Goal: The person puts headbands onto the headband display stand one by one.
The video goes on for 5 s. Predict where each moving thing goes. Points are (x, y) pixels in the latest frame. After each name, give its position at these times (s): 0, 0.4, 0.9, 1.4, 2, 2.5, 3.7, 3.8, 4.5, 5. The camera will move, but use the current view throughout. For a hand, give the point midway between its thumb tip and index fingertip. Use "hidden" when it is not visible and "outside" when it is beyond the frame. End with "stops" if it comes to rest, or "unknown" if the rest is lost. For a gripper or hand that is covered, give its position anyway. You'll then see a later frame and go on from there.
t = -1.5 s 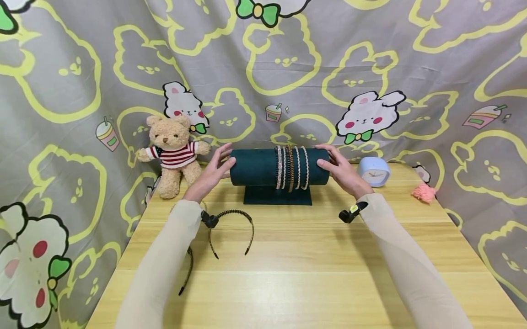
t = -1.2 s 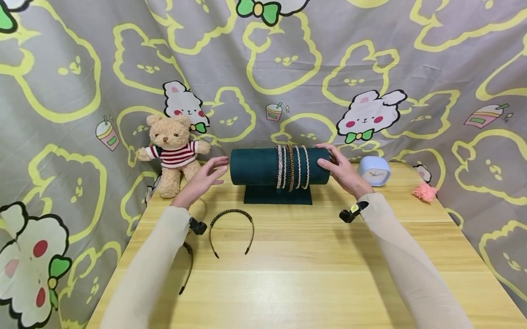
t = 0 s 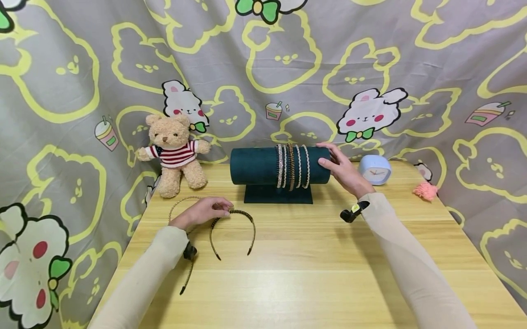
brown and black twisted headband: (231, 212) (232, 212) (231, 214) (225, 219) (217, 208) (207, 191) (234, 165) (234, 165) (235, 166) (245, 168)
left hand: (231, 211) (230, 214) (227, 216) (222, 221) (215, 207) (207, 187) (230, 154) (232, 154) (235, 153) (246, 154)

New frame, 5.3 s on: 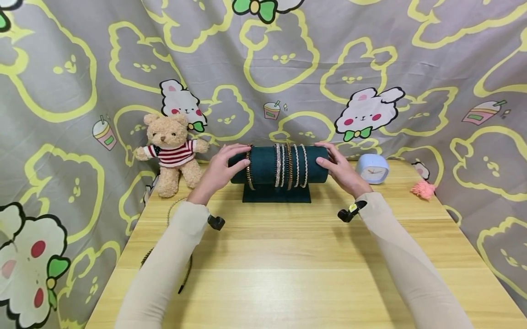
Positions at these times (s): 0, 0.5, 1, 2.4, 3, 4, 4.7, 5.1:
brown and black twisted headband: (249, 167) (259, 168) (265, 167) stops
brown and black twisted headband: (147, 257) (147, 257) (147, 257) (147, 257) (147, 257) (169, 241) (171, 240) (170, 233)
left hand: (250, 154) (261, 154) (267, 153) (204, 176) (176, 201) (164, 240) (166, 241) (167, 236)

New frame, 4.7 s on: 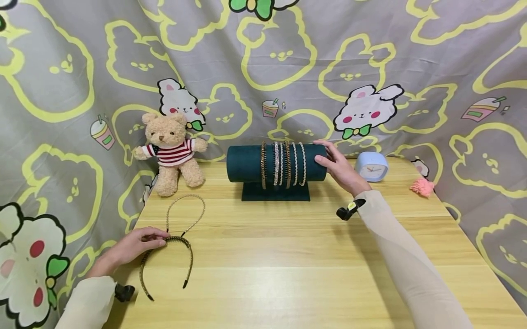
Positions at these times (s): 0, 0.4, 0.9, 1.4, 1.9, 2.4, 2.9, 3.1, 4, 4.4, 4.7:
brown and black twisted headband: (169, 239) (168, 232) (168, 230) (176, 215) (189, 197) (198, 181) (212, 165) (218, 163) (229, 164) (229, 164) (236, 166)
left hand: (166, 240) (166, 235) (170, 225) (178, 207) (188, 187) (195, 166) (210, 152) (215, 147) (228, 148) (233, 149) (240, 150)

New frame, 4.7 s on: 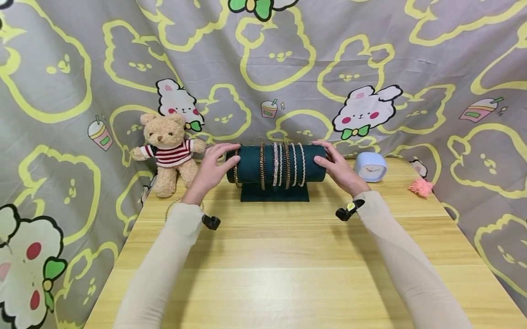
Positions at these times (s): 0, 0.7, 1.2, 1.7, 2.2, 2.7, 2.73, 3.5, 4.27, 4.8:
brown and black twisted headband: (236, 166) (250, 166) stops
thin beige braided headband: (171, 205) (171, 205) (171, 205) (171, 205) (171, 205) (171, 205) (171, 205) (189, 200) (189, 201) (189, 205)
left hand: (239, 151) (254, 153) (254, 152) (229, 153) (189, 173) (176, 197) (176, 198) (179, 211) stops

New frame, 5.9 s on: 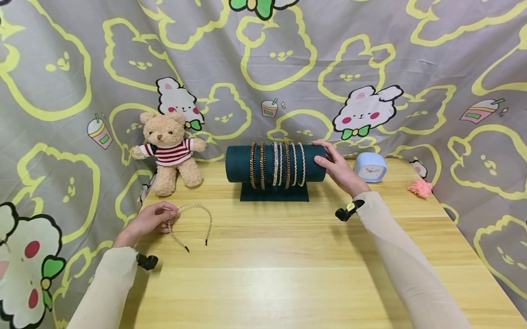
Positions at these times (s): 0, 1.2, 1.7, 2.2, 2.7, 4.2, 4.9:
thin beige braided headband: (184, 207) (184, 189) (200, 169) (211, 160) (224, 163) (240, 165) (244, 165)
left hand: (175, 213) (180, 191) (195, 168) (209, 153) (221, 152) (240, 154) (245, 153)

